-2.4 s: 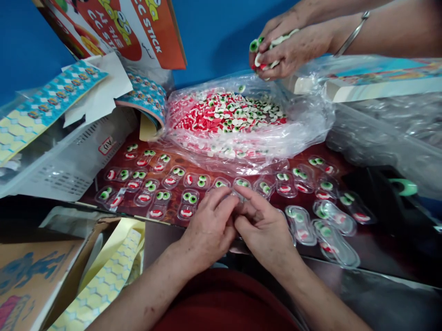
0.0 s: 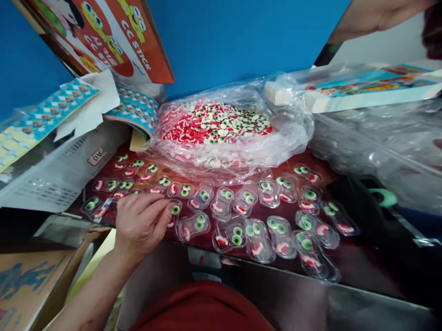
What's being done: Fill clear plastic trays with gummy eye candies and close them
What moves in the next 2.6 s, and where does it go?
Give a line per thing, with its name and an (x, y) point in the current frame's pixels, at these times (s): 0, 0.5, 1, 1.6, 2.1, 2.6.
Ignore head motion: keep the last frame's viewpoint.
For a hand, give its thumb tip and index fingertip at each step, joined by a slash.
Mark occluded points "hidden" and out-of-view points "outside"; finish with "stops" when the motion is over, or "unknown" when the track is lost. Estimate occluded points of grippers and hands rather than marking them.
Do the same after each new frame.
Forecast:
clear plastic tray lid: hidden hidden (189, 188) (131, 203) (102, 199) (114, 203)
clear plastic tray lid: hidden hidden hidden hidden (168, 173) (173, 190)
left hand: (170, 207)/(170, 205) (158, 210)/(160, 208) (141, 212)/(155, 194) (122, 213)/(122, 214) (98, 206)/(96, 209) (109, 208)/(108, 212)

